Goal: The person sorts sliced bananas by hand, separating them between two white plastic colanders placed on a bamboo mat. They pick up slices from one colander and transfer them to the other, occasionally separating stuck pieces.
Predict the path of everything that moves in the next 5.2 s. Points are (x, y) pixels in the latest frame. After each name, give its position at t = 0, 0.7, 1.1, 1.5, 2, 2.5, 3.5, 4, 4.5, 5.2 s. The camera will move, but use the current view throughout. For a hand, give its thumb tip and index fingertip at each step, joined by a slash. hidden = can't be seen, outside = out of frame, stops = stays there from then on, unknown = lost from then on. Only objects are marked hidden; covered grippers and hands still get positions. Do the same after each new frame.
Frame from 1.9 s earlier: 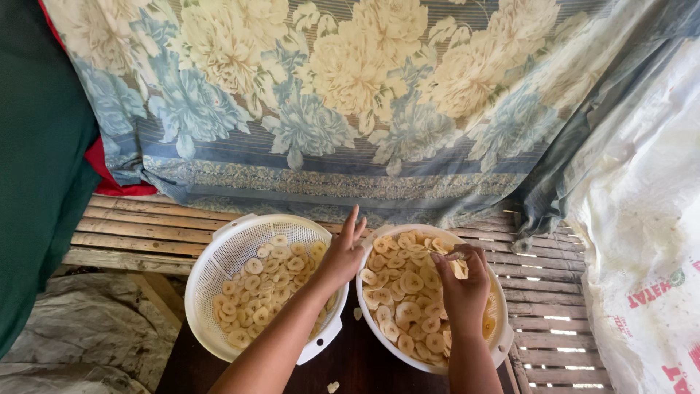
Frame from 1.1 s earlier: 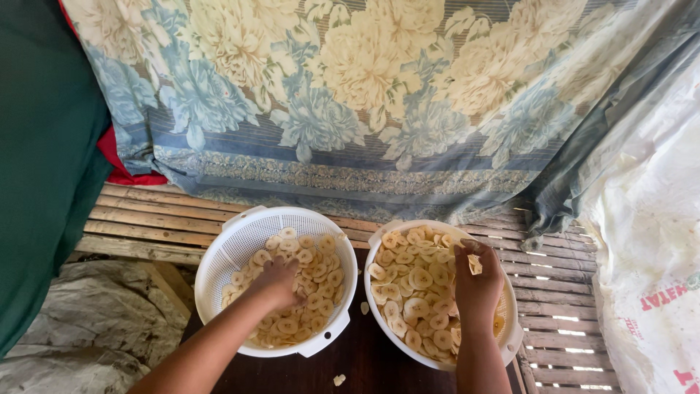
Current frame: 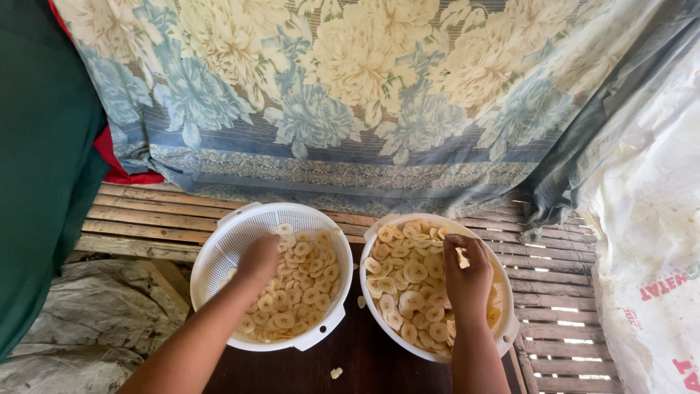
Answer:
handful of banana slices: hidden (390, 272) (385, 261) (397, 265) (395, 257) (392, 261) (398, 260) (410, 279) stops
left hand: (277, 241)/(278, 238) (380, 255)/(399, 252) (375, 247)/(394, 239) (387, 250)/(402, 240) (385, 242)/(403, 233) (384, 241)/(400, 229) (385, 268)/(394, 233) (396, 280)/(408, 244) (416, 268)/(415, 265) (416, 267)/(415, 269)
right hand: (449, 242)/(451, 240) (409, 256)/(408, 246) (461, 236)/(452, 234) (416, 258)/(422, 240) (460, 241)/(458, 232) (455, 242)/(453, 237) (428, 251)/(423, 246) (419, 264)/(420, 253) (434, 254)/(436, 241) (427, 259)/(427, 251)

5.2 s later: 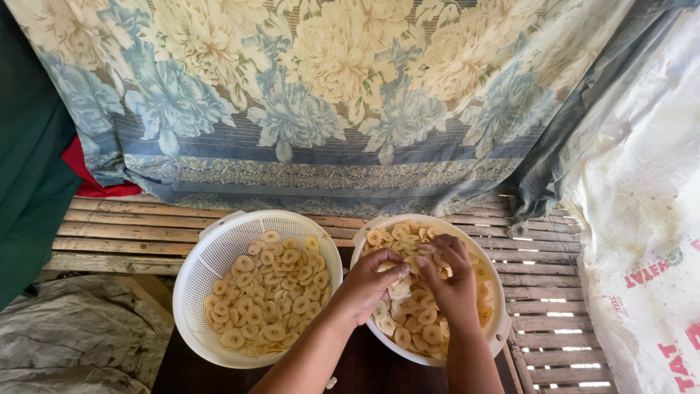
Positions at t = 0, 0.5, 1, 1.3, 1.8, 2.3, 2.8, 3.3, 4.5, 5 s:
handful of banana slices: (399, 277) (395, 273) (390, 259) (391, 255) (390, 256) (390, 259) (392, 252) (391, 249) (382, 254) (406, 262)
small clump of banana slices: (443, 267) (441, 264) (424, 270) (459, 264) (424, 267) (434, 269) hidden hidden (450, 271) (433, 275)
left hand: (408, 268)/(407, 270) (405, 264)/(403, 263) (385, 253)/(392, 227) (373, 241)/(383, 220) (371, 240)/(384, 223) (375, 244)/(389, 226) (394, 255)/(385, 229) (387, 246)/(390, 234) (402, 255)/(399, 239) (379, 228)/(396, 228)
right hand: (418, 260)/(419, 251) (420, 260)/(418, 259) (397, 267)/(405, 249) (437, 253)/(440, 255) (398, 266)/(407, 246) (409, 261)/(411, 250) (456, 246)/(446, 244) (443, 252)/(436, 248) (441, 264)/(435, 253) (408, 265)/(406, 257)

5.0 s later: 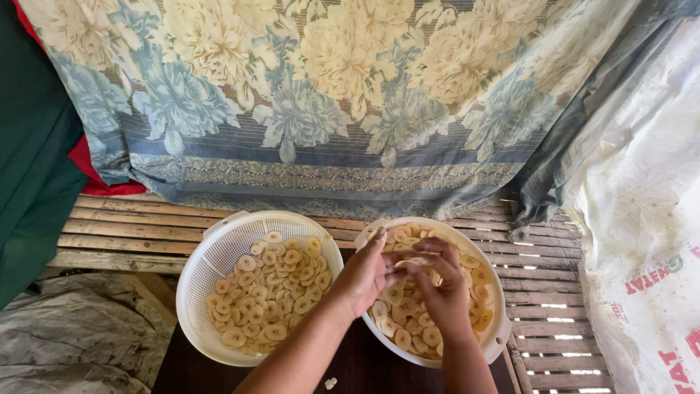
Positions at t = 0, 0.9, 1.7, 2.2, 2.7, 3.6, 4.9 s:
handful of banana slices: hidden hidden hidden hidden (322, 249) (371, 262) (370, 265)
small clump of banana slices: (434, 277) (456, 264) (452, 265) (450, 266) (440, 269) hidden (432, 276)
left hand: (380, 229)/(397, 230) (330, 256)/(322, 260) (324, 289)/(326, 257) (325, 275)/(324, 262) (323, 244)/(328, 236) (369, 266)/(375, 245) (364, 265)/(373, 250)
right hand: (409, 267)/(407, 259) (441, 248)/(441, 245) (435, 249)/(434, 246) (433, 250)/(433, 248) (420, 253)/(421, 247) (388, 273)/(387, 253) (405, 266)/(405, 261)

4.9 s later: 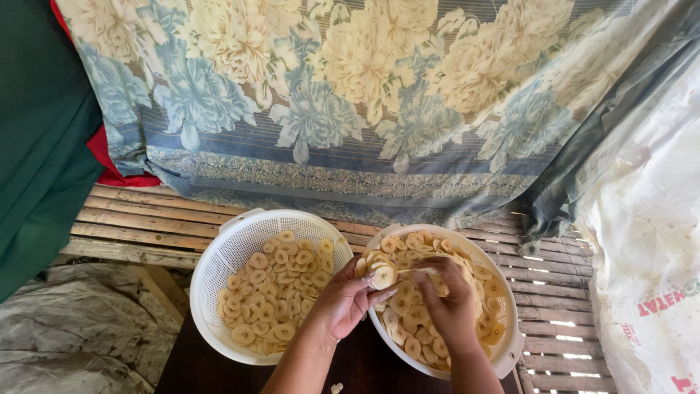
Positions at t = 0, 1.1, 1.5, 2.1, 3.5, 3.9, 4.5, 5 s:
handful of banana slices: (377, 271) (382, 270) (382, 266) (373, 257) (390, 257) (391, 261) (394, 275) (391, 269)
small clump of banana slices: (440, 286) hidden hidden (444, 274) hidden (437, 283) (427, 282) (454, 277)
left hand: (371, 271)/(381, 257) (369, 266)/(382, 254) (374, 267)/(381, 253) (363, 257)/(372, 242) (389, 264)/(394, 246) (395, 267)/(397, 248) (392, 278)/(397, 251) (386, 279)/(392, 249)
right hand: (413, 275)/(413, 270) (400, 285)/(400, 266) (392, 286)/(401, 264) (422, 268)/(423, 264) (403, 280)/(405, 258) (418, 273)/(415, 262) (405, 275)/(409, 255) (436, 265)/(436, 257)

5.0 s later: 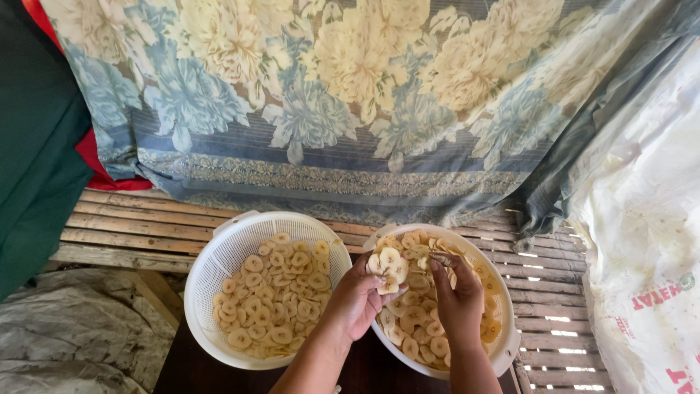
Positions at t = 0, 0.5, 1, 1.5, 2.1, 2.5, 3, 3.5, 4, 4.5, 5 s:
left hand: (382, 279)/(388, 249) (381, 278)/(384, 243) (375, 269)/(385, 242) (374, 263)/(379, 242) (373, 264)/(376, 243) (399, 286)/(401, 260) (381, 276)/(383, 251) (377, 272)/(388, 256) (373, 269)/(389, 259) (379, 270)/(399, 264) (369, 263)/(390, 259)
right hand: (433, 264)/(433, 256) (444, 268)/(446, 263) (397, 291)/(394, 268) (433, 268)/(429, 265) (420, 268)/(421, 263) (399, 272)/(411, 264) (440, 263)/(433, 260) (398, 281)/(394, 264) (413, 273)/(410, 258) (396, 282)/(396, 263) (430, 271)/(429, 267)

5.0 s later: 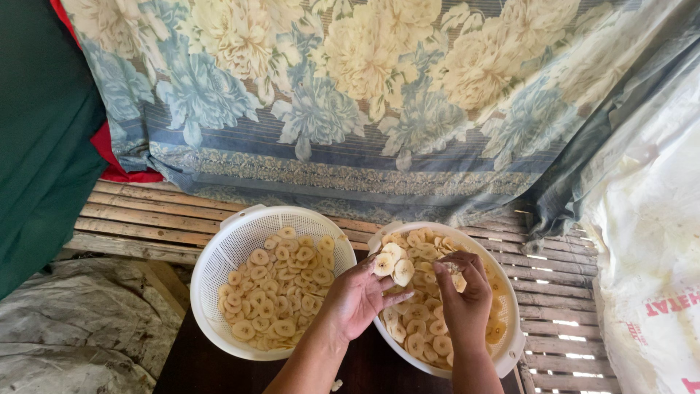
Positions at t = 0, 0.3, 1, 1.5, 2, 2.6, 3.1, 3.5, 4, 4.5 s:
handful of banana slices: (393, 265) (395, 273) (404, 281) (391, 260) (398, 258) (406, 269) (402, 266) (393, 263) (404, 262) hidden
small clump of banana slices: (458, 280) (452, 279) (439, 275) hidden hidden (437, 281) (448, 271) (461, 275) (439, 278) (459, 276)
left hand: (375, 257)/(396, 254) (384, 263)/(402, 262) (400, 285)/(405, 272) (384, 264)/(390, 251) (396, 272)/(397, 252) (398, 279)/(402, 262) (392, 262)/(390, 248) (387, 256)/(389, 243) (393, 259)/(395, 250) (312, 232)/(321, 208)
right hand: (435, 267)/(435, 262) (402, 277)/(406, 260) (418, 265)/(419, 258) (398, 284)/(404, 266) (409, 271)/(411, 260) (417, 271)/(417, 255) (427, 263)/(429, 253) (437, 257)/(437, 250) (423, 266)/(422, 256) (444, 258)/(448, 256)

